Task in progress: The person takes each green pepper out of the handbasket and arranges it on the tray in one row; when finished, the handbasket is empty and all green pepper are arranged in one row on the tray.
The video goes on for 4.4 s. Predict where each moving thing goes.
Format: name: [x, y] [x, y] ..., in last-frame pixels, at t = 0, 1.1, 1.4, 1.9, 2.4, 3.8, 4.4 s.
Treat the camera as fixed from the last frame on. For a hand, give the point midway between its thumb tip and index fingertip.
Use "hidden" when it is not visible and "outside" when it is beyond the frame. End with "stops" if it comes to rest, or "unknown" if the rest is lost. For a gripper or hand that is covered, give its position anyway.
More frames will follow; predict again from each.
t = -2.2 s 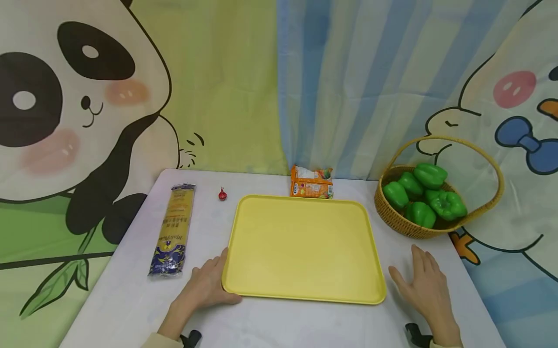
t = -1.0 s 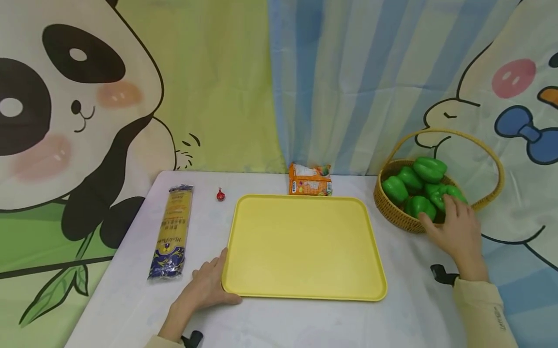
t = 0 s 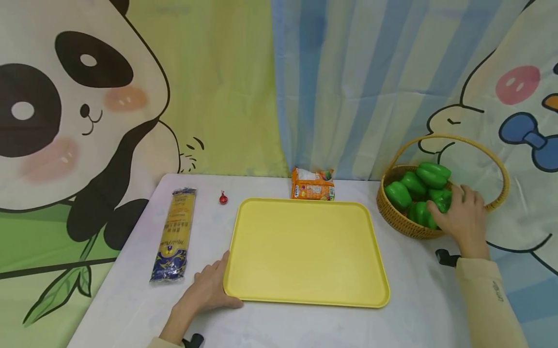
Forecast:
green bell pepper: [443, 199] [444, 200] [443, 199] [443, 199] [443, 199] [419, 193] [385, 208]
right hand: [443, 195] [446, 191] [446, 192] [449, 193] [449, 193] [417, 183] [380, 199]

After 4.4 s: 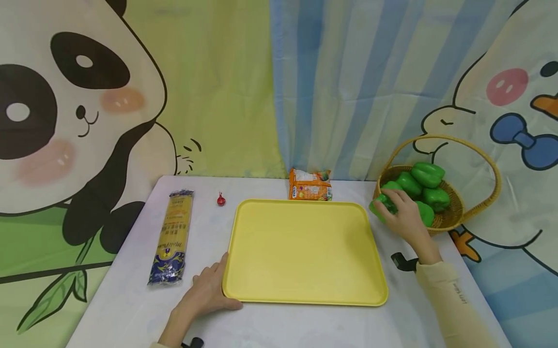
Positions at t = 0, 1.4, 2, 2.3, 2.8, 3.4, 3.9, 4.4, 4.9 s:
green bell pepper: [384, 207] [342, 233] [331, 233] [314, 234] [283, 232] [259, 229] [244, 232] [235, 238] [234, 238]
right hand: [377, 198] [332, 229] [324, 231] [305, 233] [273, 232] [250, 229] [235, 232] [226, 238] [223, 238]

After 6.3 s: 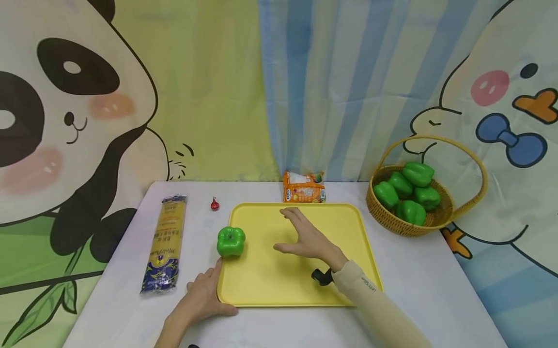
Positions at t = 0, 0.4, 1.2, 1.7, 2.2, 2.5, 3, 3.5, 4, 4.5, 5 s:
right hand: [275, 229] [300, 224] [381, 197] [419, 184] [423, 180] [422, 178] [418, 173] [417, 169] [421, 170] stops

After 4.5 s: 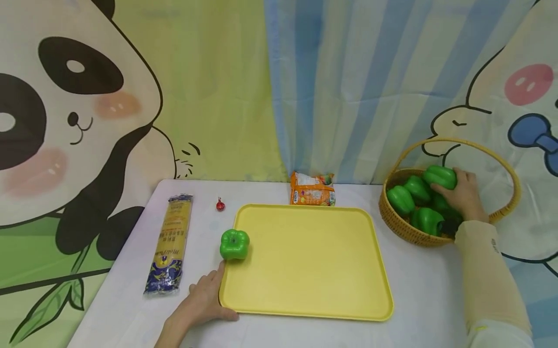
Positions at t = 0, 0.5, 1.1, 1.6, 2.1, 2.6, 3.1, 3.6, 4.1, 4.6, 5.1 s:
green bell pepper: [440, 178] [439, 182] [427, 180] [409, 186] [376, 195] [343, 205] [324, 212] [311, 223] [298, 233] [292, 237] [275, 241]
right hand: [445, 174] [442, 177] [430, 173] [410, 182] [373, 192] [333, 204] [311, 212] [298, 224] [285, 234] [283, 237] [265, 242]

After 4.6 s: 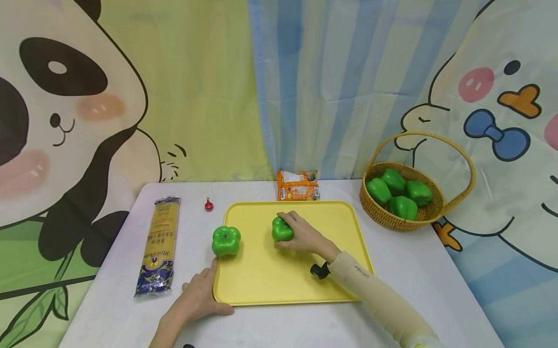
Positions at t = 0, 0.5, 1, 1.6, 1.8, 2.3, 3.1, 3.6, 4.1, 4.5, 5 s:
green bell pepper: [283, 230] [267, 235] [257, 239] stops
right hand: [274, 231] [258, 236] [247, 241] [242, 240] [241, 239] [242, 238] [254, 230] [290, 210] [345, 187] [381, 169] [396, 158]

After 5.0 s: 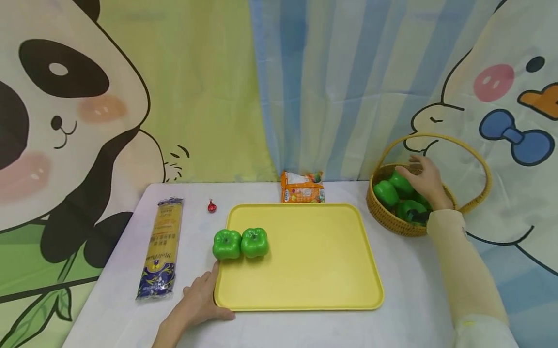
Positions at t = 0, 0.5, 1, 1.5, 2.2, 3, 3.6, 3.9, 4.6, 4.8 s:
green bell pepper: [401, 184] [401, 184] [401, 184] [401, 180] [402, 180] [408, 179] [408, 176] [393, 188] [343, 238] [339, 243]
right hand: [405, 161] [404, 162] [399, 165] [396, 168] [396, 174] [406, 169] [415, 169] [400, 183] [352, 238] [347, 241]

